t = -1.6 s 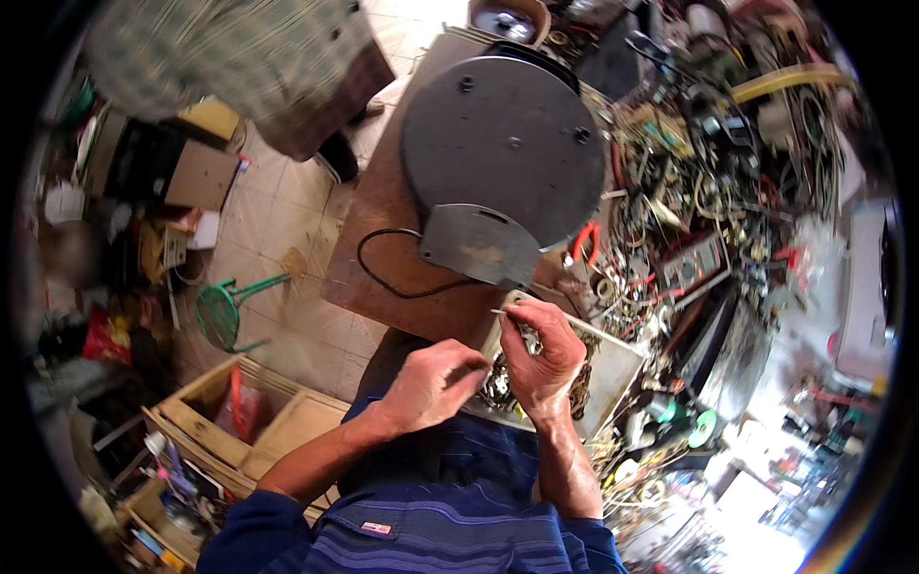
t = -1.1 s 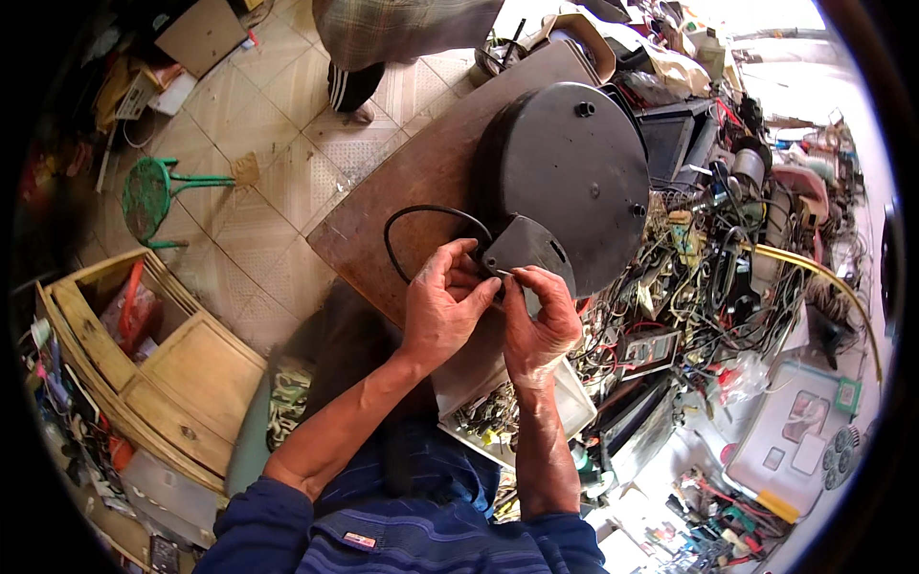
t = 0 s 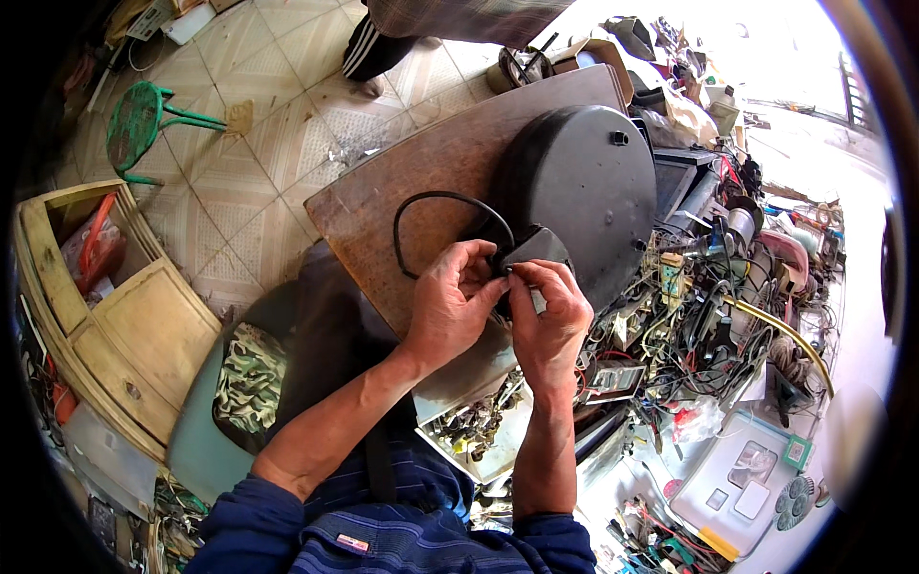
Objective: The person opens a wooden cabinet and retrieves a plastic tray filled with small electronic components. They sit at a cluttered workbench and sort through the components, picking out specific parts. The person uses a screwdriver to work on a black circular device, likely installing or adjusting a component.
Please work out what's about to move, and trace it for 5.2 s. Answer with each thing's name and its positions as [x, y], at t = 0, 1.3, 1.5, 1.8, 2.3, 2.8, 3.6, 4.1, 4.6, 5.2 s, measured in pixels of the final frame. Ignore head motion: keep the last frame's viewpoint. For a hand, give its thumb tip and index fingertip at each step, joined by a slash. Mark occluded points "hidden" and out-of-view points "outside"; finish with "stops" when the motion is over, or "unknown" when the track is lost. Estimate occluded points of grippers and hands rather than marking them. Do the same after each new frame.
left hand: [504, 282]/[492, 252] [503, 291]/[517, 246] [504, 294]/[517, 247] [505, 293]/[517, 246] [513, 294]/[497, 243] [515, 291]/[498, 247] [510, 294]/[498, 247] [509, 293]/[496, 247] [507, 293]/[494, 250] [478, 281]/[475, 240]
right hand: [515, 280]/[517, 268] [515, 282]/[521, 269] [515, 282]/[521, 269] [515, 282]/[521, 268] [526, 280]/[531, 271] [523, 281]/[528, 271] [520, 277]/[528, 270] [511, 271]/[523, 279] [508, 292]/[525, 282] [493, 281]/[506, 267]

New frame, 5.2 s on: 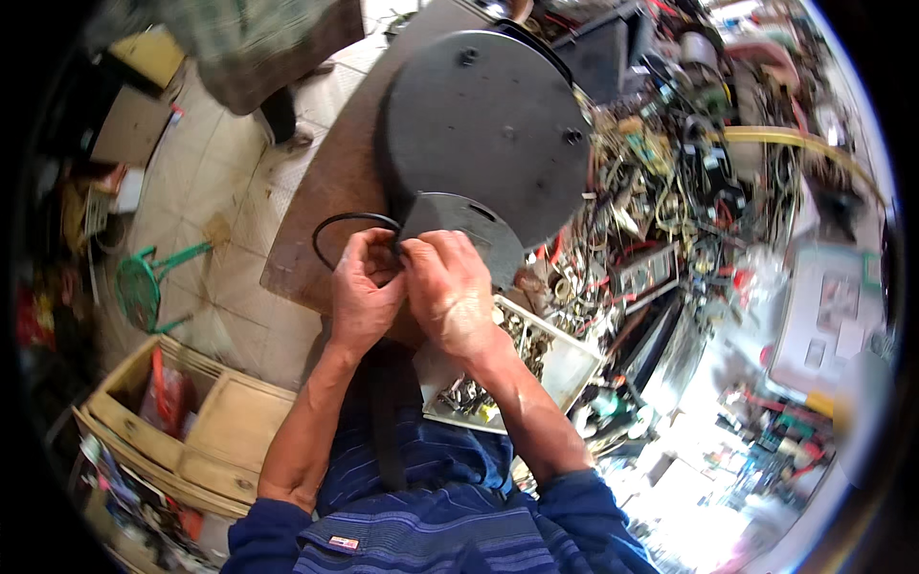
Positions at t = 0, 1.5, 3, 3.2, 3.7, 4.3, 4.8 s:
left hand: [412, 266]/[391, 234] [501, 377]/[516, 356] [491, 368]/[501, 356] [488, 367]/[500, 357] [488, 370]/[498, 357] [478, 372]/[496, 362] [478, 375]/[501, 365]
right hand: [411, 264]/[409, 248] [503, 425]/[515, 426] [509, 422]/[520, 425] [508, 421]/[520, 424] [510, 421]/[522, 426] [513, 422]/[524, 425] [500, 421]/[521, 419]

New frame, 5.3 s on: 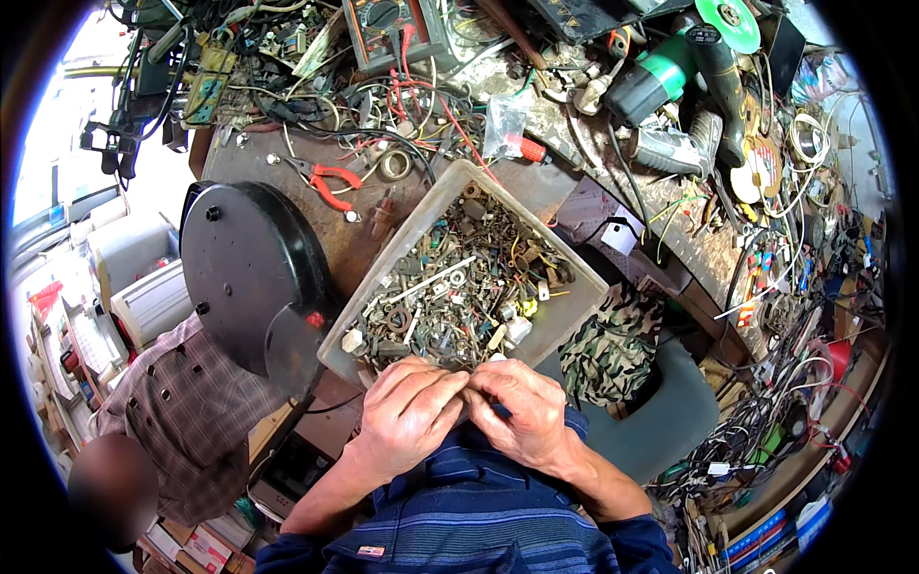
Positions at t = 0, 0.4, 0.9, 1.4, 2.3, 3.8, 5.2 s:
small metal screw: [512, 352] [530, 352] [548, 337] stops
small white plastic bag: hidden hidden hidden hidden [507, 274] [474, 262] [409, 278]
left hand: [458, 396]/[461, 374] [431, 362]/[432, 344] [431, 270]/[441, 249] [455, 304]/[458, 291] [471, 264]/[453, 224] [456, 249]/[463, 246] [538, 284]/[509, 224]
right hand: [467, 395]/[473, 379] [540, 360]/[548, 352] [550, 342]/[562, 338] [549, 340]/[560, 337] [545, 339]/[558, 336] stops

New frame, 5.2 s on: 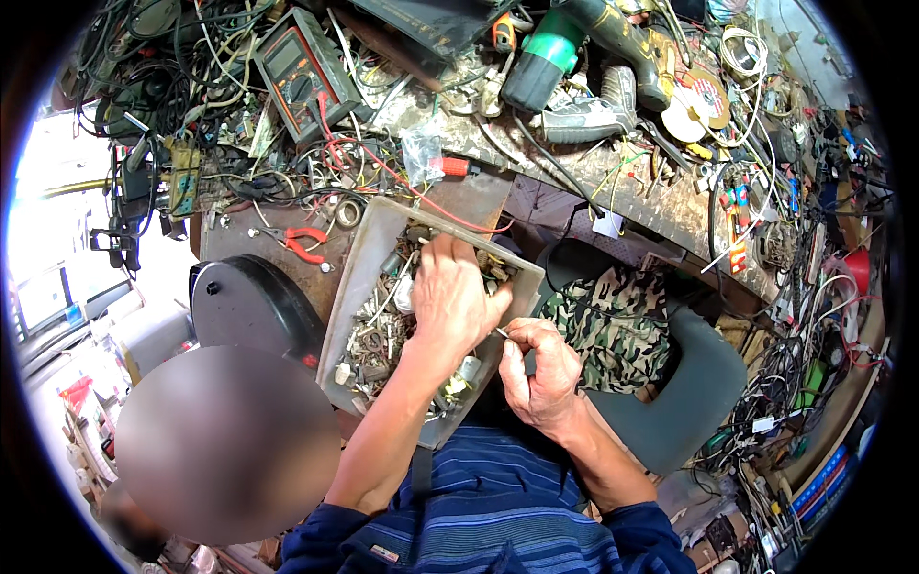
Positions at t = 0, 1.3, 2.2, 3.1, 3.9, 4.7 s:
small metal screw: [503, 333] [478, 374] [467, 384] [469, 381] [474, 348] [497, 325]
small metal washer: hidden hidden hidden [431, 300] [440, 324] [413, 377]
left hand: [502, 287]/[459, 238] [406, 359]/[398, 327] [444, 277]/[436, 272] [418, 307]/[425, 293] [439, 339]/[432, 322] [406, 385]/[413, 370]
right hand: [508, 342]/[515, 335] [484, 387]/[488, 373] [474, 401]/[478, 391] [481, 389]/[482, 379] [487, 366]/[484, 355] [508, 335]/[504, 325]

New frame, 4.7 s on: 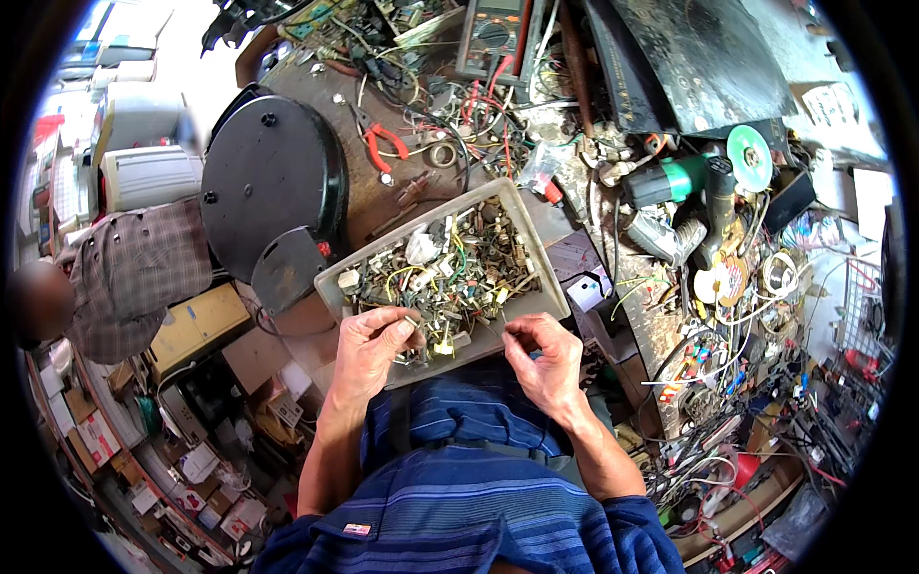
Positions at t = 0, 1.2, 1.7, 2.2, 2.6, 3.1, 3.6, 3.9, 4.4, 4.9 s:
small metal screw: [504, 324] [462, 293] [310, 345] [290, 301] [296, 300] [295, 297] [296, 298] [296, 299] [301, 288] [301, 281]
small metal washer: [412, 321] [388, 341] [321, 340] hidden hidden hidden hidden hidden hidden hidden
left hand: [403, 325]/[414, 315] [377, 345]/[384, 335] [315, 351]/[322, 341] [312, 344]/[318, 335] [319, 342]/[327, 333] [310, 294]/[319, 289] [311, 295]/[320, 290] [315, 300]/[316, 291] [308, 299]/[310, 290] [301, 296]/[301, 289]
right hand: [507, 336]/[509, 327] [464, 306]/[469, 286] [319, 352]/[307, 337] [295, 305]/[287, 294] [299, 301]/[291, 292] [300, 299]/[290, 290] [300, 301]/[293, 294] [300, 302]/[292, 293] [305, 292]/[295, 285] [308, 285]/[296, 282]

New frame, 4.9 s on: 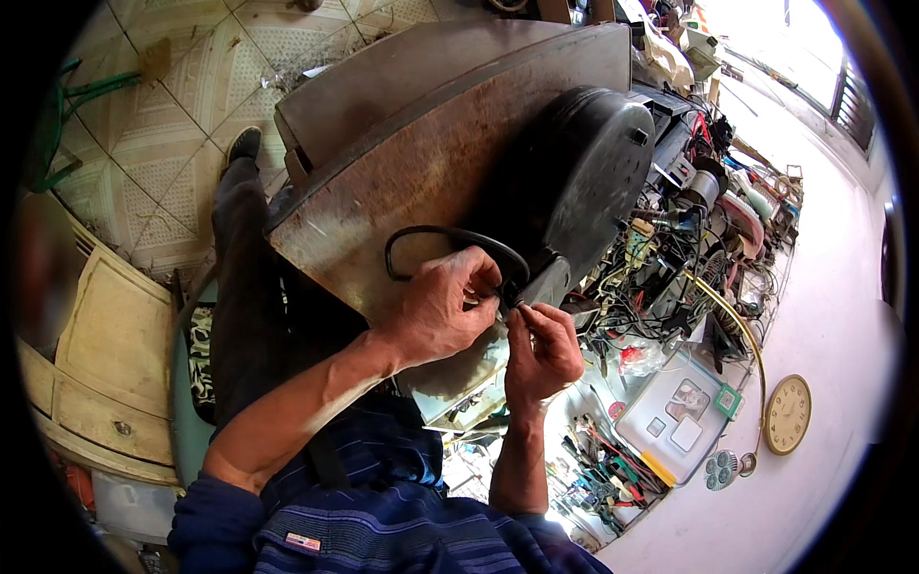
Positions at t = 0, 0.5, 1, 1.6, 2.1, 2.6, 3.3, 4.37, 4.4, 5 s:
small metal screw: [518, 306] [507, 299] hidden hidden hidden hidden hidden hidden hidden [477, 270]
red-handled screwdriver: hidden hidden hidden hidden hidden hidden hidden [465, 364] [464, 366] [585, 428]
left hand: [496, 299]/[493, 282] [490, 307]/[490, 283] [478, 280]/[494, 267] [473, 287]/[496, 274] [475, 298]/[505, 286] [456, 295]/[495, 287] [445, 247]/[464, 244] [449, 251]/[469, 235] [455, 254]/[476, 240] [465, 271]/[494, 265]
right hand: [512, 314]/[524, 307] [506, 317]/[514, 299] [498, 326]/[517, 307] [482, 297]/[542, 259] [476, 309]/[533, 264] [475, 318]/[521, 287] [502, 383]/[530, 377] [460, 358]/[465, 361] [462, 361]/[466, 362] [578, 434]/[598, 425]

